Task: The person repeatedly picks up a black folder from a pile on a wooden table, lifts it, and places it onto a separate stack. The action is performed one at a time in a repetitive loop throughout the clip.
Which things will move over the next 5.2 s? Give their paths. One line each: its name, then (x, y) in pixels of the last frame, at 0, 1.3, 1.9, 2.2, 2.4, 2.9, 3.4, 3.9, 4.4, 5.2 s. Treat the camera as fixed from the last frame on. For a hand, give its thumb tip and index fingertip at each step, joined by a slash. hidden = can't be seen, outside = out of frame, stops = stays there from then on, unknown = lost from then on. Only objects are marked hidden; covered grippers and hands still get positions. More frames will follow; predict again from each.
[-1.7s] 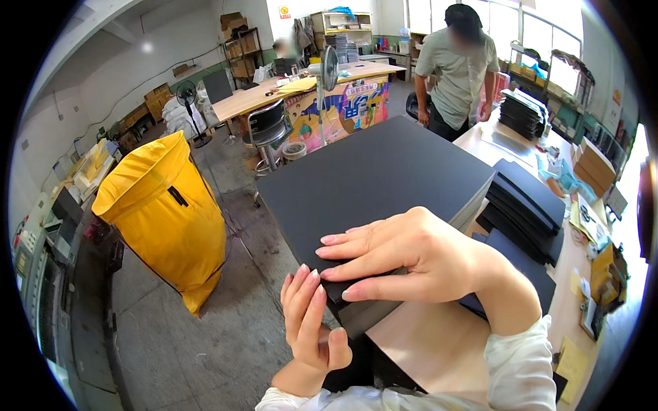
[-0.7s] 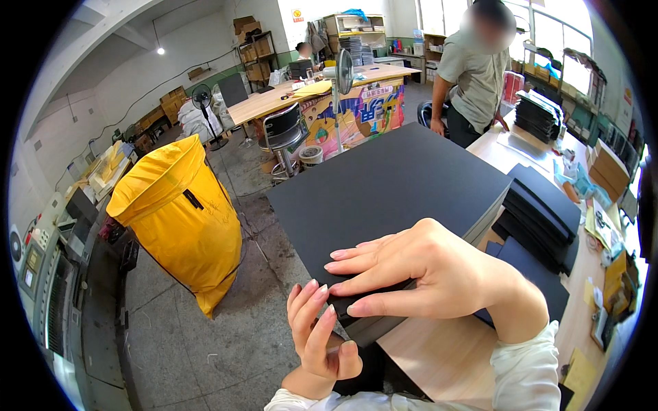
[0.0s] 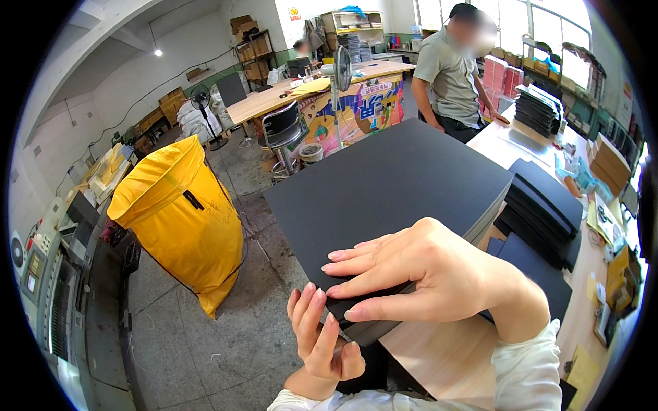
black folder sheet: (385, 196) (385, 196) (387, 200) (423, 191) (436, 178) hidden outside (566, 407) stops
left hand: (346, 349)/(326, 309) (352, 336)/(328, 311) (348, 342)/(320, 310) (303, 290)/(302, 272) (281, 261)/(291, 247) (546, 408)/(561, 380) outside (489, 400)/(500, 396) (319, 345)/(320, 329) (337, 337)/(326, 296)
right hand: (363, 312)/(344, 293) (362, 311)/(348, 294) (358, 312)/(350, 288) (334, 297)/(354, 278) (365, 249)/(342, 219) unknown

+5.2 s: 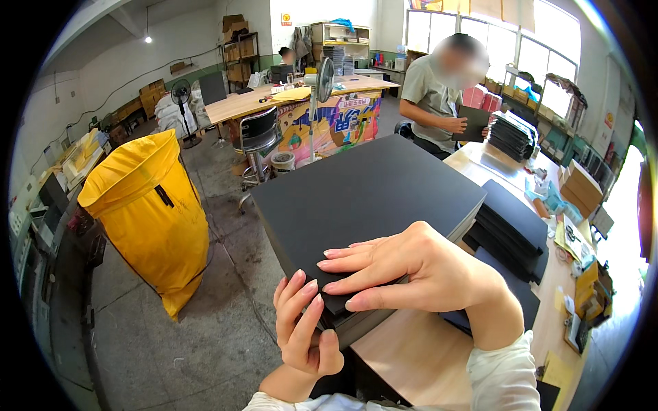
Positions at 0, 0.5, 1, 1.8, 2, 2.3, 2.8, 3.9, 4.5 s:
black folder sheet: (362, 200) (362, 200) (362, 200) (362, 200) (362, 200) (362, 200) (362, 200) (380, 198) (438, 219)
left hand: (325, 335)/(315, 293) (329, 340)/(323, 302) (329, 344)/(323, 300) (324, 347)/(318, 297) (324, 347)/(318, 297) (324, 347)/(316, 299) (323, 348)/(319, 312) (318, 300)/(320, 286) (475, 406)/(473, 399)
right hand: (359, 304)/(340, 286) (359, 306)/(341, 286) (358, 306)/(339, 286) (360, 304)/(339, 285) (360, 304)/(339, 286) (359, 303)/(340, 286) (360, 306)/(340, 286) (351, 294)/(339, 280) (529, 256)/(529, 230)

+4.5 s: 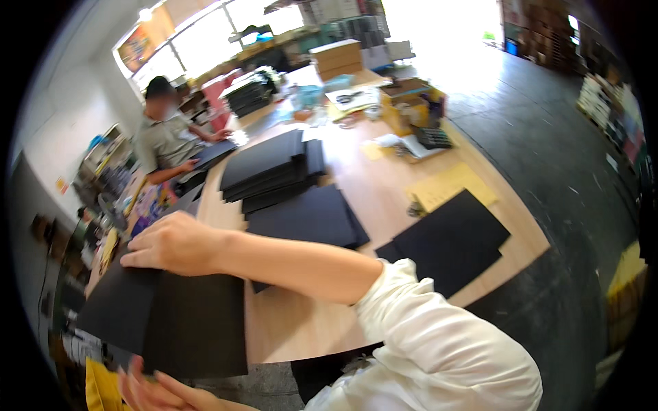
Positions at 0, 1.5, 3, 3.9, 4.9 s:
black folder sheet: (129, 293) (437, 226) stops
black folder sheet: hidden (138, 302) (138, 302) (138, 302) (212, 264)
left hand: (152, 377)/(138, 375) (174, 399)/(159, 393) (165, 388)/(146, 373) (169, 391)/(148, 376) (204, 392)/(191, 392)
right hand: (154, 260)/(130, 260) (154, 363)/(142, 362) (148, 363)/(135, 360) (147, 363)/(136, 360) (265, 244)/(233, 232)

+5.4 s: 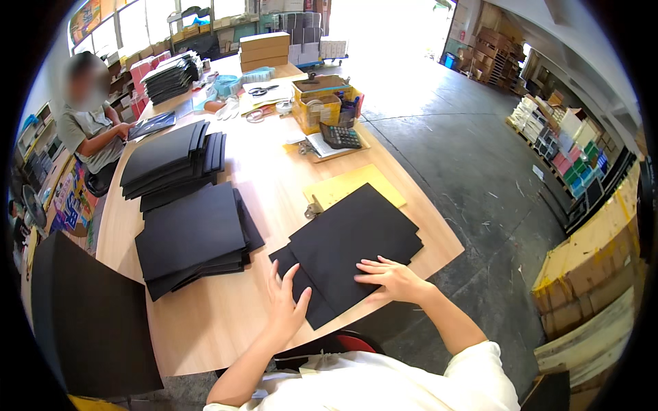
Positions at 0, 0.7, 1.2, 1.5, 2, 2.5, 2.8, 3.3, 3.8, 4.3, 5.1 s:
black folder sheet: (355, 245) (339, 273) (346, 268) (343, 243) (343, 251) (214, 210) (193, 228) (190, 232) (185, 234) (184, 233) (176, 214)
left hand: (305, 291)/(293, 266) (291, 273)/(271, 260) (296, 276)/(279, 256) (281, 264)/(261, 244) (292, 278)/(271, 254) (180, 258)/(144, 241) (167, 263)/(140, 250) (166, 265)/(141, 252) (165, 266)/(143, 251) (186, 248)/(174, 232) unknown
right hand: (368, 295)/(361, 279) (394, 253)/(392, 245) (399, 259)/(403, 239) (417, 250)/(431, 226) (389, 267)/(399, 245) (269, 201)/(271, 175) (222, 205)/(228, 190) (223, 210)/(232, 189) (217, 212)/(224, 185) unknown

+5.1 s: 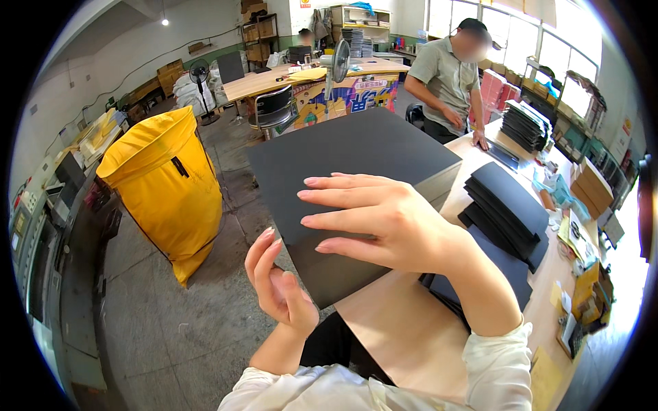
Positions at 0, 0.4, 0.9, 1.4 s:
left hand: (283, 278)/(274, 241) (279, 270)/(274, 229) stops
right hand: (327, 247)/(315, 221) (314, 242)/(306, 220) (314, 231)/(309, 218) (314, 227)/(307, 217)

